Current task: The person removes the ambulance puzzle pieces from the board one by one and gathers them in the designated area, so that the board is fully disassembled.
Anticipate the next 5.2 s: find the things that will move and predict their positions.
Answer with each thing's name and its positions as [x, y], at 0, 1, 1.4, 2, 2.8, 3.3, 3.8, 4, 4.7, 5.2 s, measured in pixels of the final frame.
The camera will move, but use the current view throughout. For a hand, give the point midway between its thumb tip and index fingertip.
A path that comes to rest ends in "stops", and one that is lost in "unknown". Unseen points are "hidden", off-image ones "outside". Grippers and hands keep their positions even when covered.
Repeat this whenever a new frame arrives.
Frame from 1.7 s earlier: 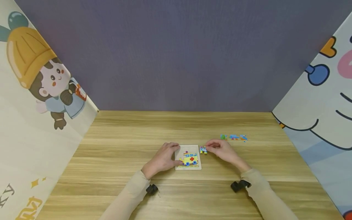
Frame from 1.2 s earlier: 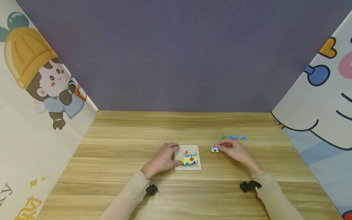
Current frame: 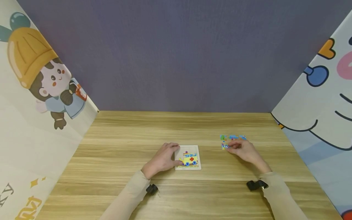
right hand: [229, 149] [229, 148] [221, 150] [219, 149] [229, 149] [229, 149] [213, 150] [208, 152] [193, 154] [188, 157]

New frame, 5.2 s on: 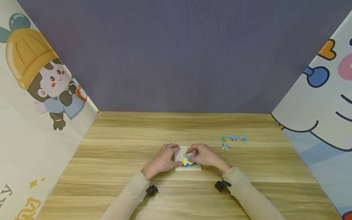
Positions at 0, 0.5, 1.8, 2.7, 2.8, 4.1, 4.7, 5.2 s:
red siren puzzle piece: [187, 156] [188, 156] [187, 155] [201, 152] [204, 152] [236, 146] stops
right hand: [188, 158] [188, 159] [186, 159] [201, 156] [204, 156] [238, 147] [237, 148] [229, 150]

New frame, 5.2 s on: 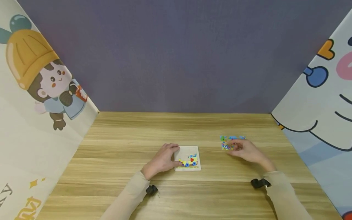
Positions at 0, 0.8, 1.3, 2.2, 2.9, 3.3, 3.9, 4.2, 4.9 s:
red cross and windows puzzle piece: [193, 157] [193, 157] [193, 157] [193, 157] [193, 157] [195, 157] [204, 155] [212, 153] [230, 147]
right hand: [229, 149] [213, 153] [200, 159] [196, 161] [196, 160] [197, 159] [206, 158] [214, 156] [233, 149]

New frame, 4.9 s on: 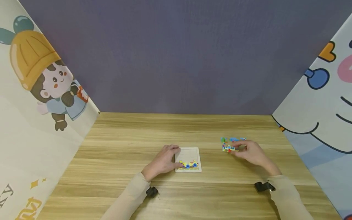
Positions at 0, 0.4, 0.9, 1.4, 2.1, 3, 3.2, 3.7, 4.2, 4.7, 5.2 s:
red cross and windows puzzle piece: [230, 149] [241, 147] [245, 149] [245, 149] hidden [245, 150] stops
right hand: [234, 150] [246, 149] [249, 152] [248, 152] [233, 152] [206, 162] [201, 164] [187, 169] [184, 169] [184, 167] [188, 162]

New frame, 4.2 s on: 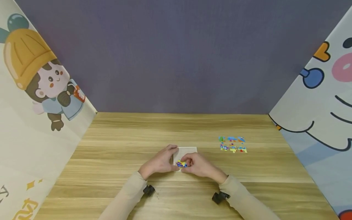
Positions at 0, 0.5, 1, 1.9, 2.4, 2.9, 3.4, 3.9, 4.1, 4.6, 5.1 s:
ambulance front bumper corner puzzle piece: [180, 164] [179, 164] [184, 160] [203, 156] [214, 156] [221, 156] [226, 159] [226, 157] [226, 157] hidden hidden
right hand: [182, 168] [182, 167] [186, 161] [207, 156] [217, 156] [225, 156] [230, 159] [228, 160] [228, 159] [222, 159] [210, 162]

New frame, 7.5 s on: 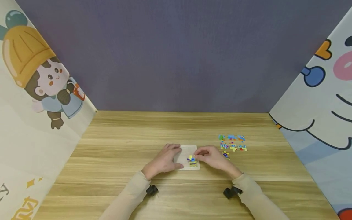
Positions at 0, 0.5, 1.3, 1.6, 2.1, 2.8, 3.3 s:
ambulance front wheel puzzle piece: [191, 159] [203, 157] [221, 155] [229, 155] [237, 155] stops
right hand: [196, 158] [207, 156] [226, 153] [234, 153] [241, 153] [240, 158] [240, 158]

